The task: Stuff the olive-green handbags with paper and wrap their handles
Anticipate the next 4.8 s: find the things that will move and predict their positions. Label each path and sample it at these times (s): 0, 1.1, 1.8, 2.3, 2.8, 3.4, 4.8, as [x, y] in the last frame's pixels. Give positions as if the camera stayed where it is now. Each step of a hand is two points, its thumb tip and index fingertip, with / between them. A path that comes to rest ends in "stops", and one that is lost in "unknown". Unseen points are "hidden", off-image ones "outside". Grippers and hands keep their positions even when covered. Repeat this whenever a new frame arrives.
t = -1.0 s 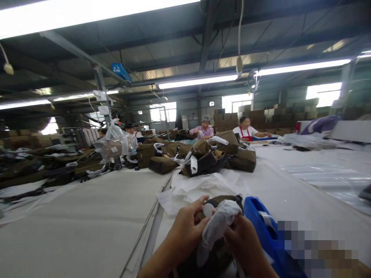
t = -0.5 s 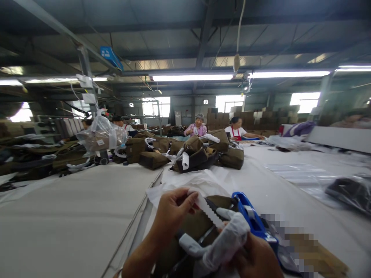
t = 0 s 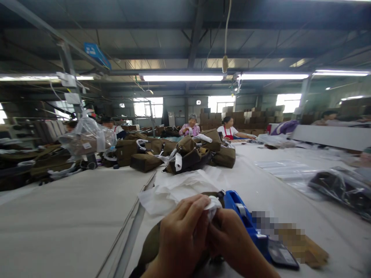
olive-green handbag: [174, 243] [194, 236] [197, 239] [186, 240] [182, 236] [173, 239] [174, 233]
white serrated plastic tie: [211, 205] [198, 191] [202, 191] [193, 189] [196, 203] [185, 200] [185, 200]
brown flower bag charm with cord: hidden [216, 236] [218, 240] [217, 241] [219, 234] [216, 248] [204, 243]
left hand: [202, 209]/[209, 201] [197, 186]/[198, 184] [198, 191]/[201, 183] [183, 173]/[179, 164] [184, 188]/[187, 176] [203, 238]/[205, 233] [204, 235]/[200, 224]
right hand: [199, 221]/[206, 241] [205, 195]/[205, 201] [203, 195]/[202, 197] [213, 207]/[203, 206] [216, 214]/[211, 206] [216, 245]/[219, 240] unknown

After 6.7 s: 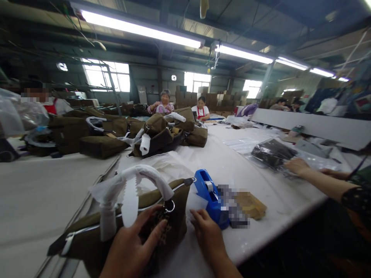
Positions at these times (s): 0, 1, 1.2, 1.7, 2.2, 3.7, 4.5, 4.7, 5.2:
olive-green handbag: [128, 228] [128, 234] [127, 238] [129, 237] [128, 238] [125, 239] stops
brown flower bag charm with cord: [163, 228] [164, 231] [173, 225] [175, 225] [169, 225] [171, 229] stops
left hand: [162, 222]/[161, 207] [161, 227]/[171, 217] [167, 233]/[173, 239] [169, 228]/[172, 240] [169, 232]/[171, 244] [167, 228]/[169, 225] [165, 233]/[168, 234] [151, 227]/[158, 217] [168, 230]/[172, 229]
right hand: [196, 221]/[190, 214] [206, 215]/[200, 213] [205, 216]/[201, 212] [194, 234]/[189, 222] [174, 226]/[166, 228] [180, 232]/[180, 235] [186, 221]/[181, 220] [183, 219]/[178, 217] [178, 228]/[175, 224]

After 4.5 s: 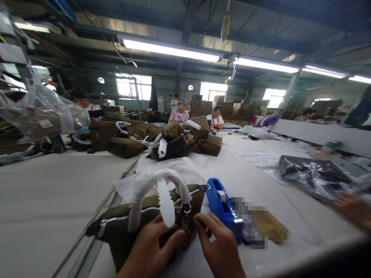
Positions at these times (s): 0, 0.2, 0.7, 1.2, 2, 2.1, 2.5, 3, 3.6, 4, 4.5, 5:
brown flower bag charm with cord: [187, 229] [185, 229] [187, 227] [187, 227] [184, 231] [185, 231] [186, 231] [186, 229] [191, 228] [193, 234] [194, 233] [194, 230]
left hand: [179, 230]/[181, 232] [167, 222]/[173, 214] [182, 226]/[186, 226] [178, 221]/[179, 212] [178, 221]/[182, 218] [179, 220]/[182, 218] [179, 221]/[183, 215] [176, 218]/[181, 213] [170, 218]/[172, 216] [183, 209]/[180, 217] [187, 220]/[195, 220] [190, 225]/[192, 220]
right hand: [198, 223]/[193, 222] [195, 221]/[191, 218] [191, 227]/[189, 222] [193, 224]/[190, 225] [191, 225]/[187, 227] [191, 225]/[187, 225] [194, 224]/[187, 221] [194, 223]/[189, 218] [212, 227]/[208, 221] [220, 231]/[217, 220] [206, 225]/[204, 228] [203, 226]/[198, 220]

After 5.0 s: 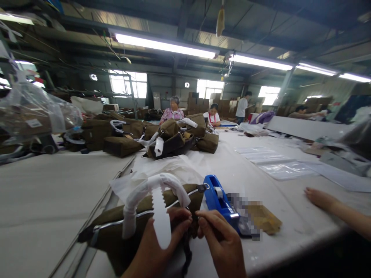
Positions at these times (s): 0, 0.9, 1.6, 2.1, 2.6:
left hand: [188, 222]/[189, 217] [187, 225]/[186, 214] [181, 236]/[177, 218] [187, 238]/[182, 219] [187, 237]/[184, 227]
right hand: [200, 222]/[195, 216] [193, 224]/[187, 223] [195, 227]/[198, 217] [196, 234]/[187, 221] [194, 240]/[179, 227]

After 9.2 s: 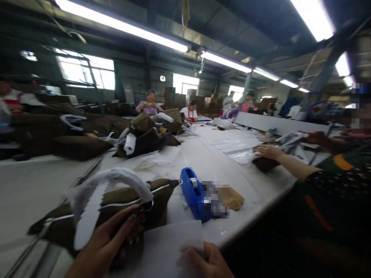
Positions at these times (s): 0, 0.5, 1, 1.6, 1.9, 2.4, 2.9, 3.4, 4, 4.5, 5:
brown flower bag charm with cord: hidden [133, 227] [142, 243] [146, 242] [147, 242] [147, 234] [144, 238] [144, 231] hidden hidden hidden
small white tissue paper sheet: [168, 247] [156, 247] [163, 231] [140, 233] [130, 255] [145, 248] [147, 252] [144, 245] [143, 236] [145, 229] [139, 241]
right hand: [190, 249]/[182, 253] [159, 248]/[157, 256] [156, 240]/[148, 240] [146, 241]/[146, 234] [147, 235]/[144, 230] [146, 237]/[150, 229] [159, 237]/[153, 236] [144, 242]/[148, 251] [140, 236]/[144, 252] [138, 236]/[142, 257] [142, 236]/[144, 259]

